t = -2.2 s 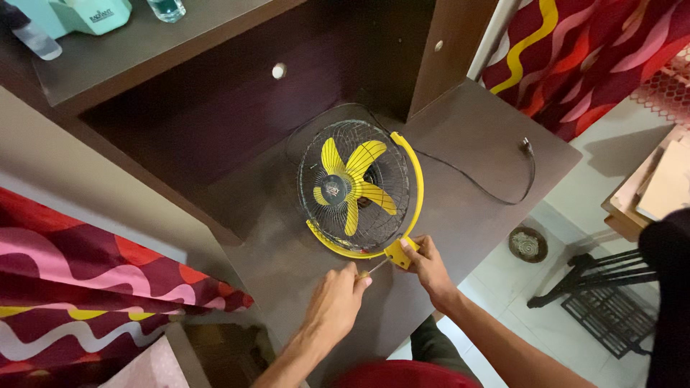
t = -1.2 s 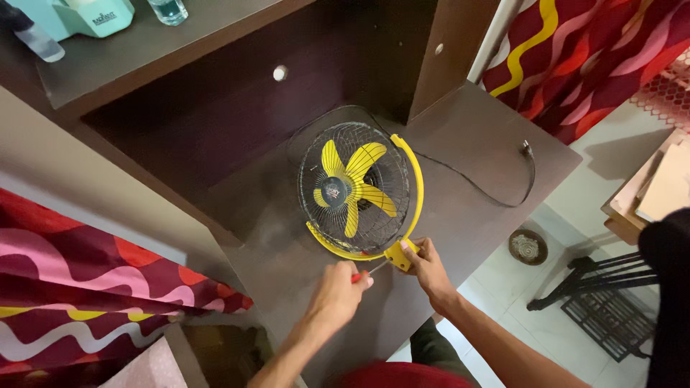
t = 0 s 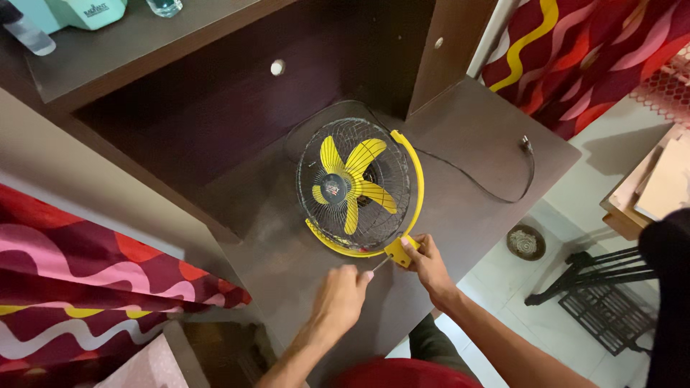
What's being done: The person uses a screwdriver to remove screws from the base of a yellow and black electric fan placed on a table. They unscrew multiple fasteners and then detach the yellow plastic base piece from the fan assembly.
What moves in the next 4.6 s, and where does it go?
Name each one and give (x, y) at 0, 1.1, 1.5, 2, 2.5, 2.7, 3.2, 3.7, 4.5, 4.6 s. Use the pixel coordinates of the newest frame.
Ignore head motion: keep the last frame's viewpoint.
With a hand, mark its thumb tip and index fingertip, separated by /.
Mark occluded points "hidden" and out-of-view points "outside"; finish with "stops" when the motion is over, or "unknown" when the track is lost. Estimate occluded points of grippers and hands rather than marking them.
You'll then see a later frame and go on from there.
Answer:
left hand: (371, 272)/(358, 286) (373, 275)/(358, 282) (370, 286)/(363, 271) (371, 277)/(362, 287) (361, 287)/(356, 255) (370, 283)/(357, 284) (367, 271)/(363, 286) (370, 288)/(362, 285) (368, 288)/(365, 276) (369, 283)/(365, 268)

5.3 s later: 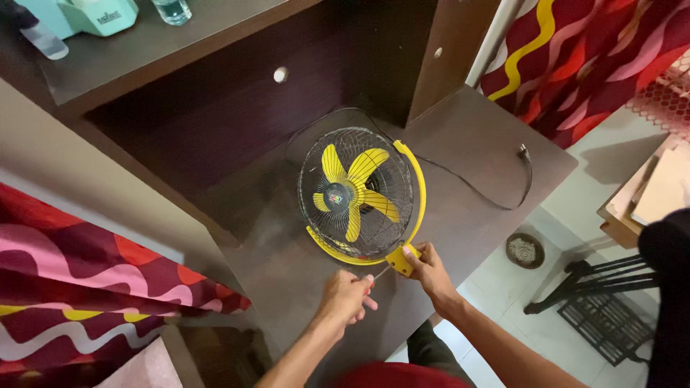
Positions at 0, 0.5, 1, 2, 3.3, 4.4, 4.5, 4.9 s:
left hand: (373, 276)/(372, 292) (377, 285)/(371, 279) (370, 274)/(370, 296) (363, 276)/(365, 295) (374, 279)/(364, 288) (376, 283)/(364, 287) (376, 282)/(365, 287) (360, 286)/(370, 266)
right hand: (407, 246)/(408, 251) (406, 247)/(406, 252) (406, 247)/(406, 252) (404, 246)/(405, 251) (406, 240)/(406, 246) (419, 240)/(404, 241) (422, 248)/(403, 246) (416, 245)/(398, 243)

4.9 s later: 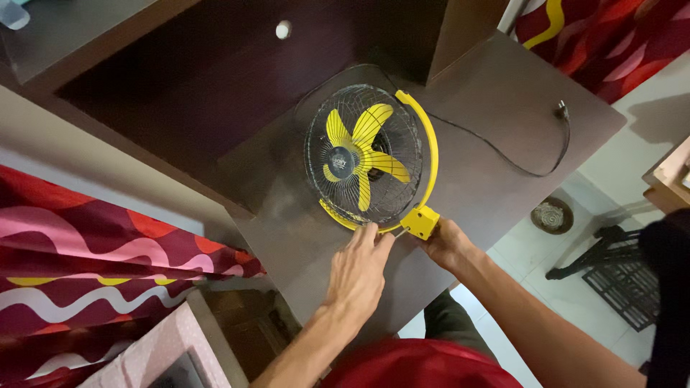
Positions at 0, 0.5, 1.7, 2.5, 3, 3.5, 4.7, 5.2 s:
left hand: (374, 258)/(384, 238) (379, 257)/(381, 237) (389, 247)/(376, 255) (386, 253)/(379, 245) (393, 256)/(371, 243) (378, 237)/(380, 259) (375, 260)/(366, 238) (382, 246)/(374, 263)

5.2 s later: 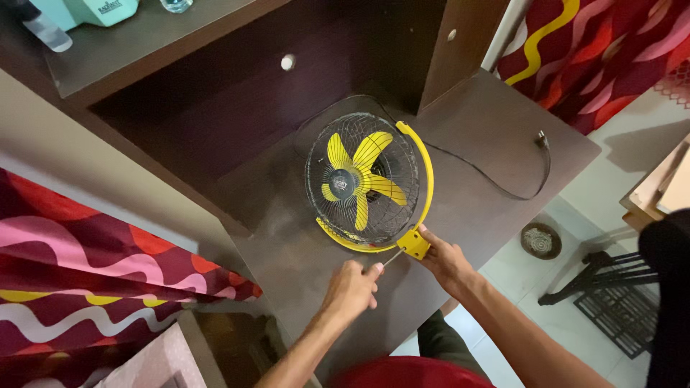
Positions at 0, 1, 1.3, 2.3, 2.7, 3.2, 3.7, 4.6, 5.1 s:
red-handled screwdriver: (379, 267) (373, 264) (377, 262) (372, 259) (370, 267) (368, 269) stops
left hand: (381, 262)/(373, 280) (378, 268)/(362, 277) (373, 276)/(367, 263) (360, 274)/(363, 260) (373, 277)/(360, 274) (363, 259)/(375, 286) (361, 257)/(370, 283) (358, 258)/(364, 284) (357, 258)/(364, 277)

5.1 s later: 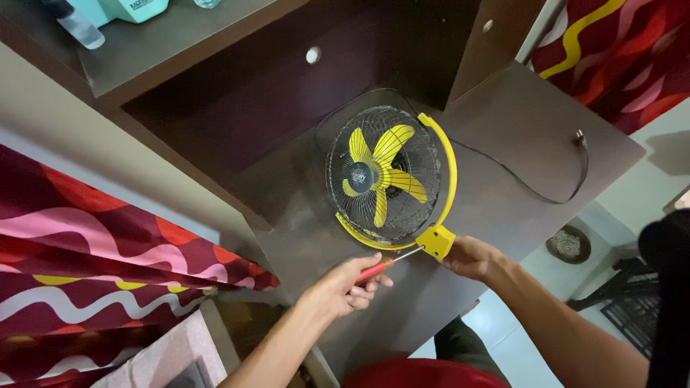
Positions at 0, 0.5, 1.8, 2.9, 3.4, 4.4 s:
red-handled screwdriver: (383, 266) (383, 267) (383, 267) (398, 263) (395, 267) (391, 268)
left hand: (376, 256)/(382, 276) (380, 254)/(382, 284) (378, 254)/(381, 281) (402, 269)/(392, 255) (394, 259)/(389, 273) (391, 255)/(396, 269)
right hand: (442, 233)/(432, 235) (443, 237)/(434, 238) (493, 216)/(476, 215) (445, 235)/(439, 240) stops

